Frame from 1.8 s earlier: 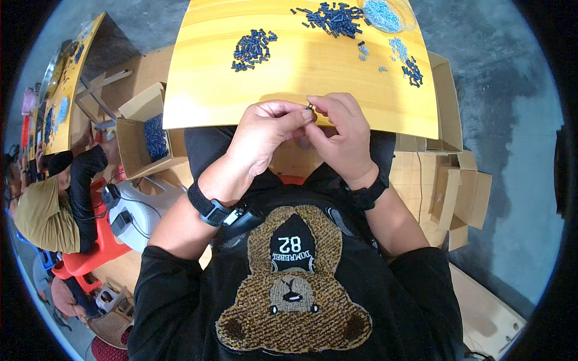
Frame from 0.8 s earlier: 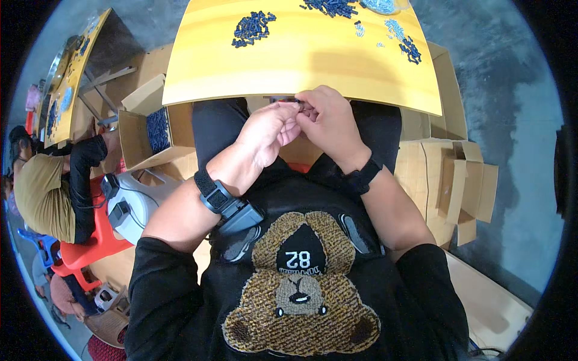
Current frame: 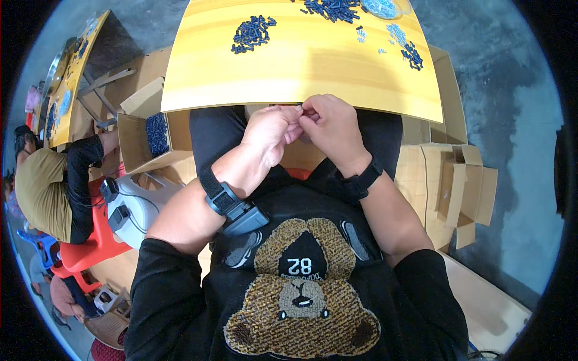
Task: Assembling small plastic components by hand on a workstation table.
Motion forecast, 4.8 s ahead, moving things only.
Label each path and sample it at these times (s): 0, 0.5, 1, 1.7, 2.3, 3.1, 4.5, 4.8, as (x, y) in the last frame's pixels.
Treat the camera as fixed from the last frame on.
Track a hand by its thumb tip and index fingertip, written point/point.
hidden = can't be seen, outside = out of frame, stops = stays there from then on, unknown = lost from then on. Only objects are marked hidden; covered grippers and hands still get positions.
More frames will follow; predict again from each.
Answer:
left hand: (299, 103)/(305, 106) (303, 105)/(307, 102) (299, 106)/(306, 103) (130, 109)/(136, 111) (233, 39)/(235, 33) (234, 41)/(236, 36) (235, 52)/(237, 45) (235, 51)/(237, 45)
right hand: (304, 118)/(311, 114) (307, 115)/(310, 111) (305, 116)/(310, 110) outside/(284, 326) outside/(325, 340) (397, 306)/(359, 274) (368, 44)/(368, 46) (369, 49)/(369, 50)

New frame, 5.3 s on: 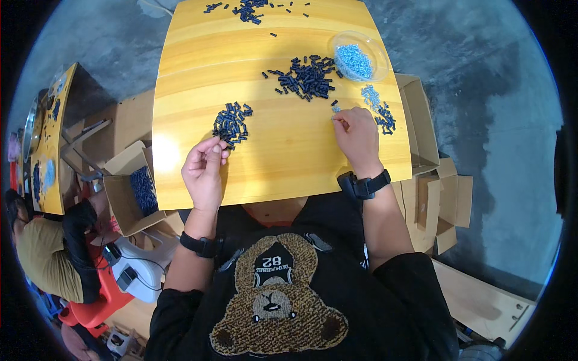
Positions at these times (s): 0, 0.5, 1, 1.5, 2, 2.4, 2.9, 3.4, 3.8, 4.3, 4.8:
black plastic tube housing: hidden hidden hidden hidden hidden hidden (329, 102) (322, 106) (322, 106) (315, 109) (288, 181)
left hand: (217, 146)/(218, 139) (216, 147)/(217, 139) (217, 146)/(218, 139) (218, 146)/(219, 138) (218, 146)/(219, 138) (218, 146)/(220, 138) (218, 146)/(219, 138) (218, 146)/(219, 138) (219, 145)/(220, 137) (220, 144)/(221, 136) (231, 147)/(231, 139)
right hand: (340, 120)/(340, 120) (342, 119)/(342, 118) (344, 113)/(345, 112) (344, 109)/(344, 108) (340, 101)/(339, 99) (341, 101)/(336, 97) (337, 101)/(334, 99) (335, 95)/(334, 95) (331, 98)/(331, 99) (319, 107)/(323, 109) (288, 180)/(291, 176)

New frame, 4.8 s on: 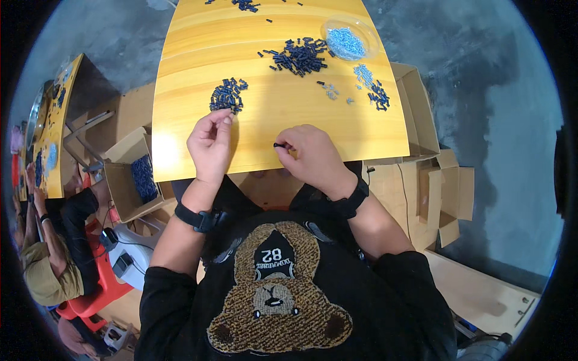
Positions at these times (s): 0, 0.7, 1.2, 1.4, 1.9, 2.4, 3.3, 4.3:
black plastic tube housing: (280, 145) (295, 136) (284, 133) (283, 133) (285, 133) (267, 120) (267, 119) (274, 124)
tiny light blue insert: hidden hidden hidden hidden hidden hidden (338, 99) (285, 115)
left hand: (227, 118)/(228, 111) (280, 135)/(285, 127) (274, 133)/(280, 122) (274, 135)/(280, 122) (272, 132)/(279, 128) (260, 123)/(266, 121) (263, 124)/(269, 120) (273, 129)/(278, 125)
right hand: (282, 149)/(284, 145) (296, 142)/(298, 136) (289, 139)/(289, 130) (287, 141)/(281, 127) (288, 141)/(288, 130) (331, 120)/(331, 116) (346, 98)/(345, 97) (294, 117)/(289, 113)

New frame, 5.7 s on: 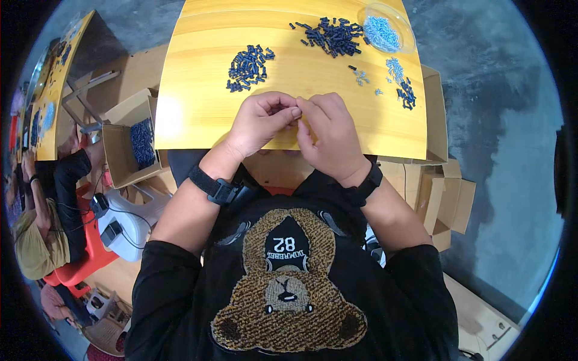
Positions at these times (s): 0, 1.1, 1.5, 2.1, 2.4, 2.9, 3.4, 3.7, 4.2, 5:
small black plastic cap: (352, 68) hidden hidden (327, 92) (323, 111) (301, 114) (300, 118) (305, 111) (303, 114) (297, 114)
left hand: (298, 111)/(301, 107) (296, 104)/(299, 103) (297, 104)/(298, 103) (293, 104)/(296, 102) (292, 104)/(295, 101) (293, 107)/(298, 105) (291, 109)/(296, 109) (290, 111)/(293, 109) (293, 122)/(295, 118) (289, 119)/(291, 117)
right hand: (306, 123)/(303, 103) (358, 67)/(359, 65) (357, 65)/(357, 68) (333, 92)/(338, 92) (327, 115)/(328, 112) (305, 117)/(309, 111) (299, 122)/(301, 117) (310, 113)/(309, 108) stops

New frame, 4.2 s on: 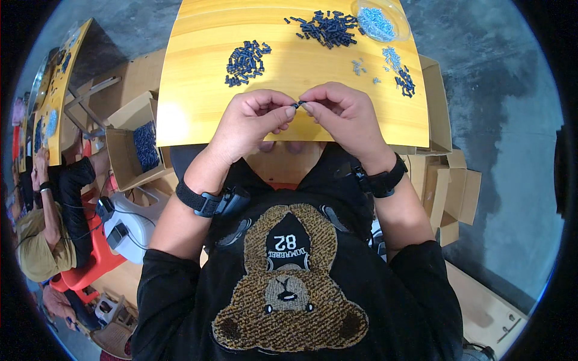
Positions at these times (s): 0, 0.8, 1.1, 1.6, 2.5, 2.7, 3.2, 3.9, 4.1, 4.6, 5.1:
black plastic tube housing: (294, 106) (291, 104) (281, 99) (276, 92) (285, 91) (283, 88) (277, 82) (291, 96) (290, 102) (289, 140) (291, 144)
small black plastic cap: (301, 103) (295, 102) (284, 97) (279, 90) (288, 88) (285, 84) (279, 77) (289, 92) (287, 98) (289, 135) (290, 139)
left hand: (291, 112)/(294, 108) (287, 109)/(290, 107) (278, 105)/(280, 102) (273, 99)/(274, 95) (282, 96)/(285, 93) (279, 97)/(280, 96) (268, 84)/(277, 85) (284, 96)/(295, 96) (285, 104)/(294, 105) (285, 138)/(294, 140) (286, 140)/(297, 145)
right hand: (309, 107)/(306, 101) (305, 102)/(304, 100) (294, 94)/(293, 93) (288, 89)/(285, 87) (290, 81)/(289, 82) (281, 89)/(281, 89) (282, 103)/(277, 72) (294, 108)/(289, 88) (291, 116)/(288, 97) (295, 150)/(296, 134) (295, 154)/(305, 150)

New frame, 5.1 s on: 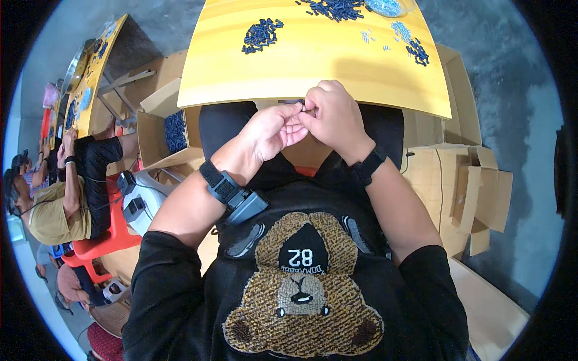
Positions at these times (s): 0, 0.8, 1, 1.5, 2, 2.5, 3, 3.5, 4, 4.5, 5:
left hand: (299, 104)/(309, 109) (303, 104)/(309, 102) (306, 98)/(310, 96) (249, 113)/(257, 115) (129, 117)/(135, 117) (238, 46)/(239, 41) (258, 53)/(262, 48) stops
right hand: (307, 114)/(316, 111) (309, 108)/(315, 107) (309, 104)/(315, 103) (322, 96)/(327, 93) (323, 98)/(327, 98) (319, 103)/(321, 101) stops

